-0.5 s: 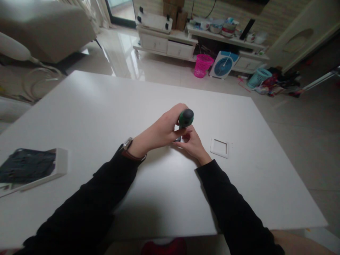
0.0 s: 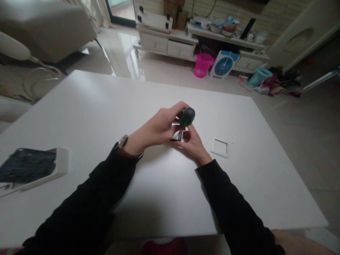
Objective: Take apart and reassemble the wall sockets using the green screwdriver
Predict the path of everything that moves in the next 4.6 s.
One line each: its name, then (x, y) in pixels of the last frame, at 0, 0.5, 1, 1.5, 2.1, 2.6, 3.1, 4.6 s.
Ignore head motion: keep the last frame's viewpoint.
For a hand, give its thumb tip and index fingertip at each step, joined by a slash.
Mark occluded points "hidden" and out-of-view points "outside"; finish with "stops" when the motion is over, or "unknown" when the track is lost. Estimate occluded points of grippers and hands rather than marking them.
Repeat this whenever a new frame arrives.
green screwdriver: (185, 119) (187, 122) (183, 120) (155, 88) (149, 121) (152, 123) (152, 124) (149, 129)
wall socket body with white box: (177, 135) (178, 136) (177, 135) (172, 133) (172, 134) (172, 135) stops
white socket cover frame: (220, 147) (220, 147) (220, 147) (220, 147) (220, 147) (220, 147) (220, 147) (191, 144)
left hand: (184, 127)/(191, 116) (188, 129)/(189, 123) (183, 130)/(196, 114) (166, 84)/(162, 76) (155, 114)/(154, 117) (155, 122)/(152, 119) (155, 124)/(151, 119) (181, 132)/(181, 135)
right hand: (173, 143)/(179, 122) (173, 142)/(179, 122) (173, 143)/(178, 124) (173, 143)/(179, 122) (174, 144)/(179, 123) (173, 144)/(178, 124) (174, 142)/(178, 125) (192, 131)/(195, 122)

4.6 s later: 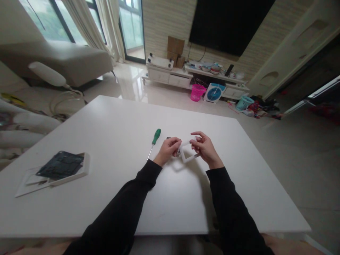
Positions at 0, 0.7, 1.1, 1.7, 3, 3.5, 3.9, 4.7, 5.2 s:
wall socket body with white box: (173, 145) (172, 145) (175, 146) (181, 148) stops
white socket cover frame: (189, 151) (183, 143) (179, 145) (183, 148) (182, 148) stops
left hand: (181, 142)/(181, 145) (173, 154)/(173, 136) (176, 155)/(174, 136) (181, 157)/(181, 137) (182, 157)/(180, 139) (181, 142)/(179, 141) (181, 142)/(178, 142) (180, 145)/(180, 141) (179, 142)/(178, 142)
right hand: (189, 141)/(191, 135) (189, 141)/(193, 137) (185, 142)/(187, 139) (189, 143)/(190, 140) (186, 141)/(187, 140) (185, 142)/(185, 143) (185, 142)/(184, 141) (187, 143)/(187, 140) (183, 144)/(184, 141)

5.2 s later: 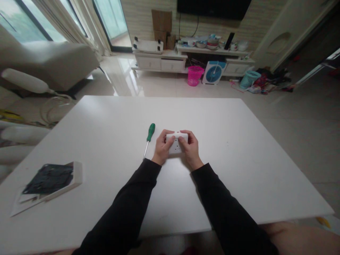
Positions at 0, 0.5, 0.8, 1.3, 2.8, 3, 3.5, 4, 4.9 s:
left hand: (175, 136)/(174, 135) (176, 137)/(174, 136) (175, 136)/(174, 135) (168, 133)/(173, 134) (171, 134)/(174, 133) (171, 135)/(174, 133) (170, 135)/(173, 134) (170, 134)/(169, 135) (181, 142)/(175, 131)
right hand: (179, 137)/(181, 134) (180, 137)/(182, 136) (180, 137)/(181, 136) (182, 135)/(182, 135) (184, 134)/(182, 133) (184, 133)/(181, 134) (184, 133)/(181, 136) (184, 134)/(181, 134) (186, 135)/(185, 128)

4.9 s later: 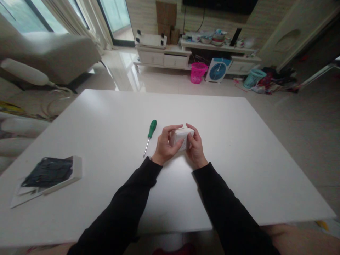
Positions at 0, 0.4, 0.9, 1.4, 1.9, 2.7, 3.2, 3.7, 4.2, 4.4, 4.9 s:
wall socket body with white box: (181, 138) (188, 144) (183, 145) (188, 151) (188, 153) (187, 152) (186, 153) (186, 155) stops
white socket cover frame: (178, 138) (184, 142) (177, 145) (182, 151) (182, 153) (183, 150) (183, 147) (183, 148) (183, 151) stops
left hand: (183, 140)/(177, 128) (194, 155)/(188, 133) (193, 162)/(183, 129) (194, 170)/(190, 137) (194, 174)/(190, 139) (194, 172)/(192, 141) (192, 165)/(191, 140) (192, 163)/(191, 141) (195, 157)/(193, 145) (194, 156)/(193, 145) (193, 153)/(192, 146)
right hand: (188, 132)/(187, 126) (199, 132)/(190, 127) (189, 131)/(182, 132) (189, 140)/(196, 141) (192, 140)/(197, 144) (194, 139)/(199, 145) (191, 142)/(194, 151) (190, 145)/(193, 154) (189, 149)/(193, 157) stops

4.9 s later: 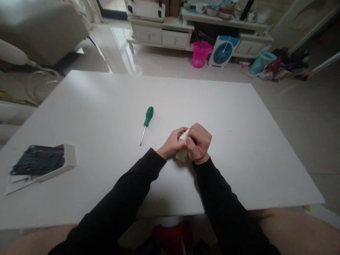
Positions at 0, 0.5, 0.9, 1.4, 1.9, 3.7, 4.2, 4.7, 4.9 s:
white socket cover frame: (180, 141) (179, 140) (179, 141) (178, 146) stops
right hand: (186, 137)/(191, 146) (186, 138)/(190, 147) (186, 139)/(190, 148) (185, 137)/(189, 146) (185, 135)/(191, 145) (183, 130)/(190, 140) (187, 131)/(189, 140) (181, 129)/(191, 140) (184, 132)/(191, 141)

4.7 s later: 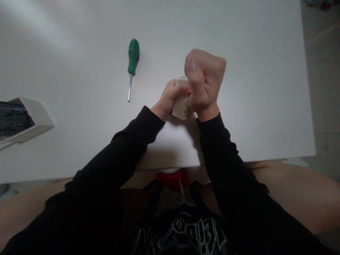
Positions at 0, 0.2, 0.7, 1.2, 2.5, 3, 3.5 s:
wall socket body with white box: (182, 100) (181, 101) (180, 101) (183, 90) (186, 84) (185, 87) (192, 96)
white socket cover frame: (175, 98) (175, 99) (173, 98) (174, 85) (178, 85) (177, 88) (184, 96)
left hand: (195, 82)/(190, 88) (191, 81)/(190, 89) (193, 80)/(190, 89) (190, 87)/(192, 78) (196, 114)/(186, 62) (197, 115)/(188, 63) (198, 123)/(199, 74)
right hand: (182, 57)/(195, 83) (186, 61)/(196, 83) (181, 57)/(190, 85) (208, 69)/(202, 87) (196, 66)/(193, 59) (199, 67)/(197, 66) (210, 65)/(207, 81)

